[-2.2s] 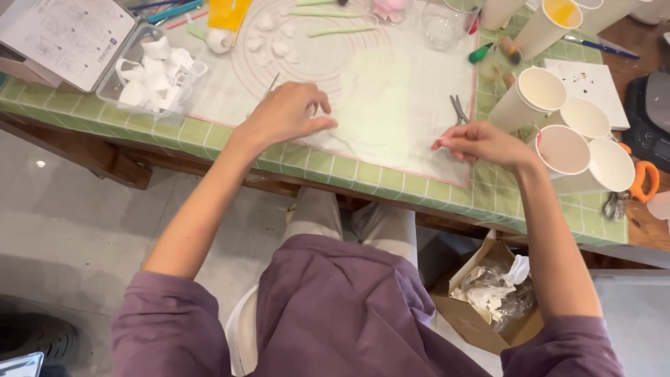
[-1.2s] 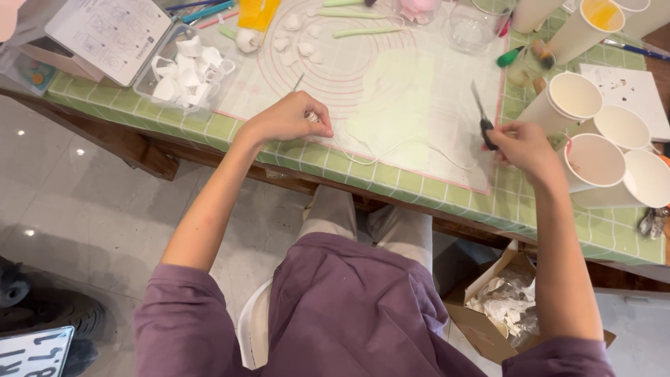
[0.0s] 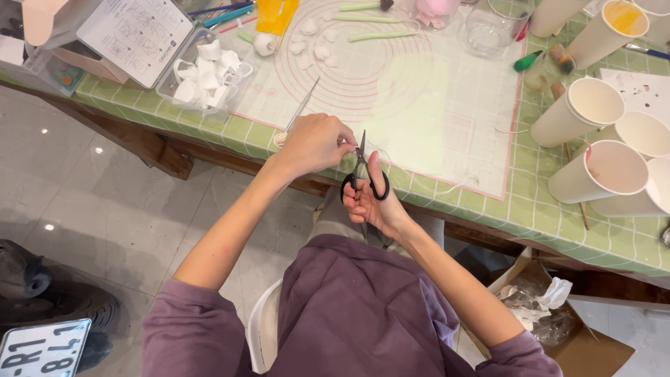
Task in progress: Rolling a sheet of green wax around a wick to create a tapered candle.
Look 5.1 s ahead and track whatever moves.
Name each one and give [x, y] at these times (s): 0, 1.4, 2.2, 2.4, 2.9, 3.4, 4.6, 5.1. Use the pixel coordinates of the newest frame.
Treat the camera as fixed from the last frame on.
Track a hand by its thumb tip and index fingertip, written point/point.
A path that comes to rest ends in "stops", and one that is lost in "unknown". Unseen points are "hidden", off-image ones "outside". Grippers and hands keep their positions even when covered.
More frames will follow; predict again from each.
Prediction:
black-handled scissors: [362, 168] [354, 176] [470, 135] [510, 127] [507, 139] stops
bundle of white wick string: [282, 138] [281, 133] [237, 98] [260, 117] stops
single length of white wick: [419, 194] [405, 192] [392, 197] [395, 195] [408, 174] [415, 156] [416, 169] [423, 169]
left hand: [349, 149]/[351, 146] [334, 150]/[336, 149] [310, 97]/[310, 73] [359, 147]/[359, 134] [368, 131]/[363, 128] [370, 142]/[374, 137] [372, 156]/[384, 154] [392, 167]/[398, 159]
right hand: [380, 153]/[357, 195] [363, 158]/[368, 199] [447, 146]/[455, 154] [485, 155]/[524, 154] [430, 189]/[430, 170] [454, 169]/[450, 162] [459, 184]/[442, 173] [461, 174]/[448, 162]

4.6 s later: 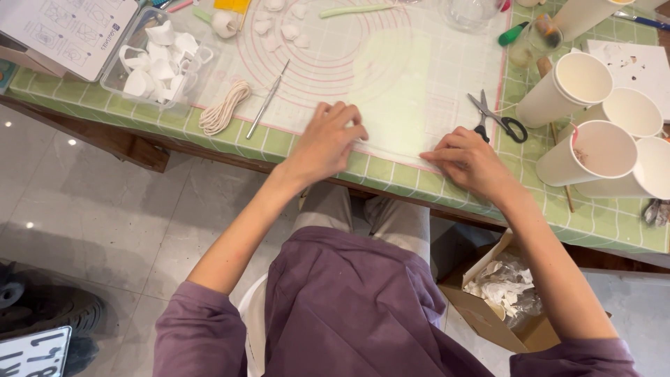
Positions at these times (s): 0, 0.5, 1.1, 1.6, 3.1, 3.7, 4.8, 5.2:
single length of white wick: [396, 153] [403, 153] [398, 154] [396, 152] [394, 152] [398, 156] [409, 154] [407, 153]
left hand: [348, 144]/[361, 141] [371, 153]/[376, 144] [360, 148]/[373, 137] [346, 136]/[352, 133] [375, 150]/[376, 147] [367, 154]/[376, 130] [402, 151]/[395, 151] [399, 148]/[394, 147]
right hand: [441, 166]/[423, 156] [443, 157]/[428, 146] [430, 164]/[422, 151] [432, 162]/[421, 150] [418, 162]/[414, 152] [420, 160]/[419, 153] [419, 154]/[423, 147] [416, 159]/[416, 150]

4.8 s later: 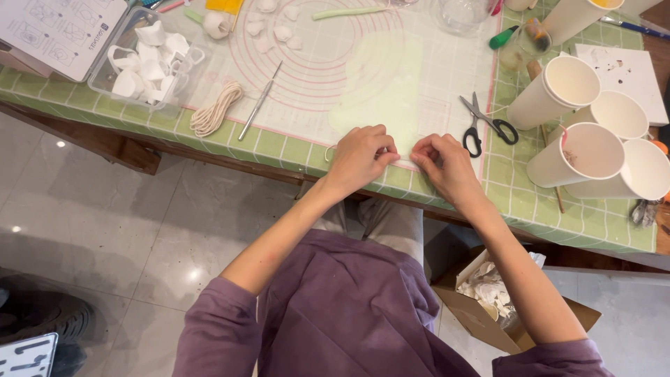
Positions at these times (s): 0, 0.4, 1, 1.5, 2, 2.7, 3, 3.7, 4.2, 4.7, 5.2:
single length of white wick: [404, 159] [402, 158] [400, 158] [401, 158] [403, 154] [390, 156] stops
left hand: [397, 156]/[389, 156] [394, 153]/[389, 152] [391, 156]/[388, 155] [397, 159]/[393, 153] [396, 151]/[389, 152] [381, 155]/[377, 151] [374, 150]/[371, 152] [381, 153]/[380, 147] [380, 151]/[378, 150] [376, 154]/[372, 151] [377, 157]/[374, 152]
right hand: [413, 159]/[417, 152] [410, 164]/[410, 155] [411, 162]/[413, 157] [409, 157]/[410, 155] [410, 155]/[411, 153] [405, 168]/[397, 149] [403, 169]/[396, 150] [395, 164]/[393, 151] [393, 155]/[395, 152] stops

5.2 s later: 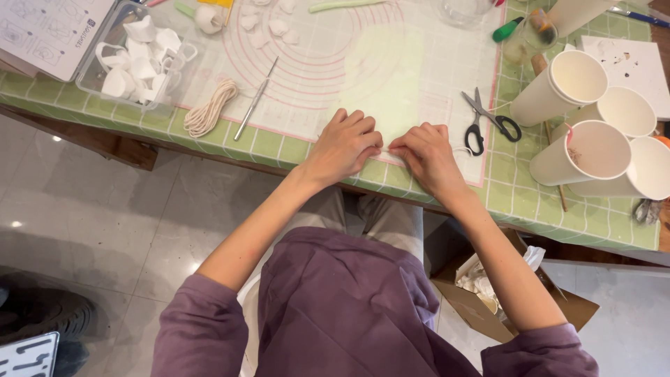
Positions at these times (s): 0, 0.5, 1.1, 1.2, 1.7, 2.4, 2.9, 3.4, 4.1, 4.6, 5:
single length of white wick: [385, 150] [388, 149] [389, 146] [389, 146] [387, 147] [380, 144] [384, 145] [384, 145] [440, 148] [442, 134] [443, 139]
left hand: [377, 153]/[373, 148] [370, 143]/[369, 143] [379, 147]/[379, 146] [378, 146]/[379, 146] [367, 147]/[367, 144] [355, 140]/[359, 140] [374, 142]/[368, 139] [366, 135]/[361, 130] [378, 166]/[383, 131] [382, 147]/[380, 116] [377, 143]/[378, 113]
right hand: [395, 153]/[395, 150] [402, 155]/[403, 151] [402, 153]/[400, 147] [402, 153]/[399, 147] [406, 155]/[403, 148] [394, 154]/[394, 147] [394, 153]/[394, 145] [405, 151]/[406, 138] [392, 168]/[402, 141] [393, 150]/[405, 124] [392, 150]/[404, 124]

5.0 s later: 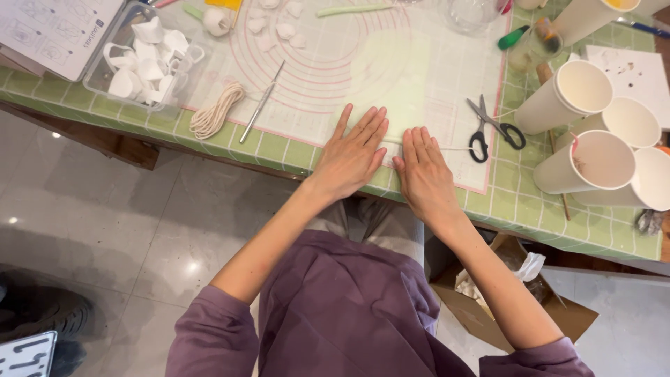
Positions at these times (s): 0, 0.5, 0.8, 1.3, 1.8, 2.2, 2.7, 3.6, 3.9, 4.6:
left hand: [382, 151]/[384, 121] [356, 143]/[358, 137] [356, 137]/[359, 131] [358, 134]/[356, 134] [361, 138]/[362, 131] [363, 139]/[362, 138] [359, 129]/[357, 127] [355, 131]/[358, 121] [378, 166]/[371, 132] [368, 146]/[368, 115]
right hand: [397, 158]/[409, 132] [376, 167]/[383, 135] [374, 165]/[382, 134] [371, 140]/[373, 135] [374, 141]/[373, 132] [373, 143]/[374, 137] [381, 147]/[382, 133] [374, 172]/[387, 132] [385, 168]/[390, 133] [387, 155]/[397, 121]

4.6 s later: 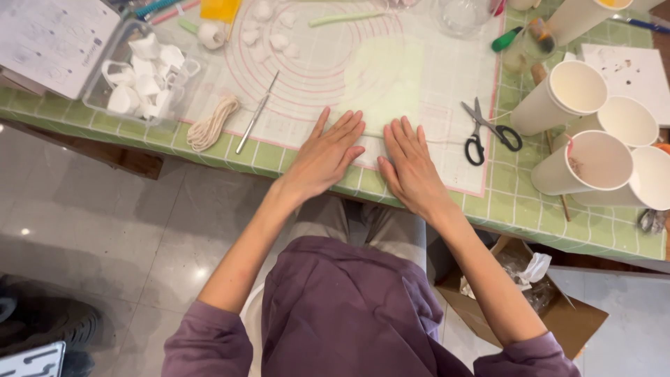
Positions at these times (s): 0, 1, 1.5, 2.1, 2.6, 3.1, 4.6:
single length of white wick: [440, 141] [442, 129] [447, 128] [445, 126] [449, 121] [450, 127] [443, 122]
left hand: [361, 153]/[361, 122] [372, 138]/[367, 108] [375, 132]/[372, 103] [376, 136]/[379, 111] [378, 125]/[378, 100] [376, 133]/[378, 105] [399, 134]/[402, 105]
right hand: [381, 162]/[389, 127] [393, 144]/[403, 114] [398, 137]/[408, 111] [394, 139]/[406, 112] [399, 130]/[409, 104] [400, 137]/[408, 111] [481, 143]/[486, 125]

